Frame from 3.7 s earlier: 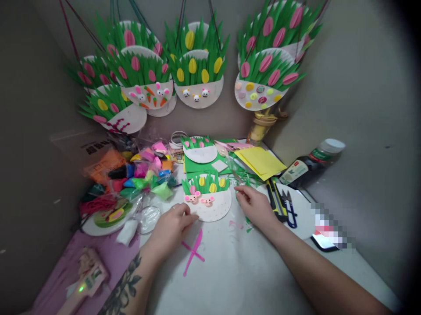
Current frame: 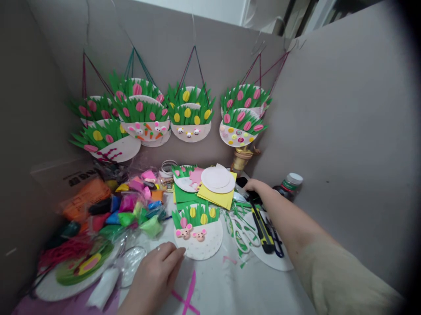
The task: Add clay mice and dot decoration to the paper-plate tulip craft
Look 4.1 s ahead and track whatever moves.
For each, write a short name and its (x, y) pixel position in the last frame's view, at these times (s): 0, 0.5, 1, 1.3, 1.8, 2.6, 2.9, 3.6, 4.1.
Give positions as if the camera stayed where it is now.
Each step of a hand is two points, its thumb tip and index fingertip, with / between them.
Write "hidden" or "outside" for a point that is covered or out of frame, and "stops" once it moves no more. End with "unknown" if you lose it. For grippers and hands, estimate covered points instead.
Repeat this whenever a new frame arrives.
black smartphone: hidden (249, 164) outside outside outside (286, 307) (276, 263) (283, 280) (283, 280)
left hand: (179, 259)/(185, 253) (182, 260)/(187, 255) (184, 263)/(188, 256) stops

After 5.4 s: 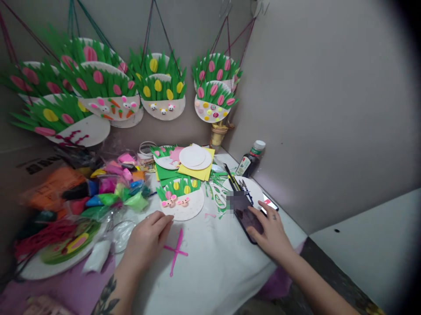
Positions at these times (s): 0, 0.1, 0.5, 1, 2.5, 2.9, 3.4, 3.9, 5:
right hand: (249, 224)/(249, 209) (248, 224)/(249, 208) (247, 223)/(247, 207) (257, 220)/(257, 204) (272, 237)/(260, 231) (271, 237)/(260, 233) (259, 223)/(251, 221) (252, 220)/(246, 210) (274, 243)/(263, 235)

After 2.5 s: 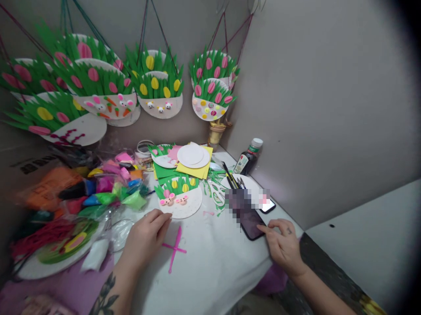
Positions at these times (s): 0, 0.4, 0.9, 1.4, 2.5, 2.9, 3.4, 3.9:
black smartphone: (247, 216) (247, 216) (247, 216) (247, 216) (247, 216) (247, 215) (250, 208) (252, 208)
right hand: (269, 233)/(257, 227) (268, 232)/(257, 229) (257, 220)/(249, 218) (250, 217)/(244, 208) (271, 239)/(261, 231) (247, 233)/(256, 212) (250, 222)/(265, 207) (267, 217)/(264, 207)

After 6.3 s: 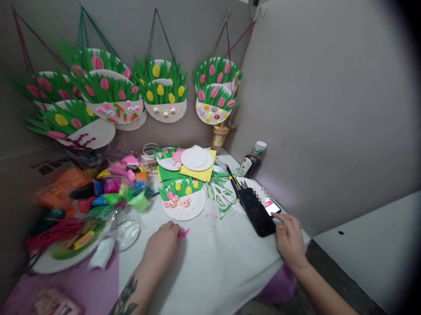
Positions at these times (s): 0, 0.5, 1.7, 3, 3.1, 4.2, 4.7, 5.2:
pink plastic clay knife: (184, 234) (185, 233) (187, 224) (189, 228) stops
left hand: (179, 235)/(179, 239) (178, 235)/(180, 237) (183, 229)/(187, 222) (185, 232)/(188, 226) stops
right hand: (279, 224)/(272, 215) (274, 225)/(266, 218) (277, 235)/(266, 226) (275, 247)/(264, 233) (275, 242)/(265, 230) (284, 240)/(270, 231) (275, 245)/(264, 232) (277, 240)/(267, 233)

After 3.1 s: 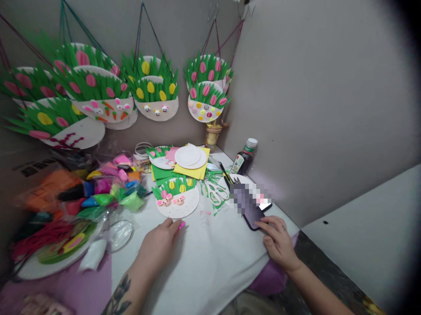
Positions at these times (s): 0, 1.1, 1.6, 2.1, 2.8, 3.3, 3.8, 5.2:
left hand: (177, 229)/(182, 223) (180, 228)/(182, 223) (180, 229)/(183, 225) (180, 229)/(183, 225) (179, 227)/(182, 231) (188, 226)/(191, 229) (206, 212)/(206, 214) (205, 203)/(205, 206)

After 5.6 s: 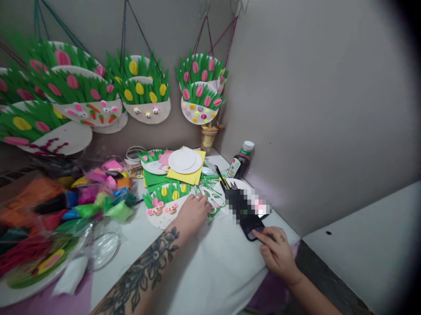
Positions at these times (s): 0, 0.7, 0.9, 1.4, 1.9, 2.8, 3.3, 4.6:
black smartphone: (246, 216) (246, 216) (246, 216) (246, 216) (240, 207) (246, 215) stops
left hand: (206, 209)/(207, 209) (171, 234)/(170, 241) (160, 244)/(163, 252) (156, 238)/(152, 248) (158, 242)/(154, 253) (160, 243)/(156, 254) (156, 242)/(155, 250) (143, 242)/(140, 254)
right hand: (263, 243)/(253, 232) (260, 239)/(252, 232) (258, 237)/(251, 232) (255, 235)/(253, 240) (237, 220)/(252, 199) (262, 238)/(254, 233) (258, 238)/(257, 243) (258, 235)/(261, 247)

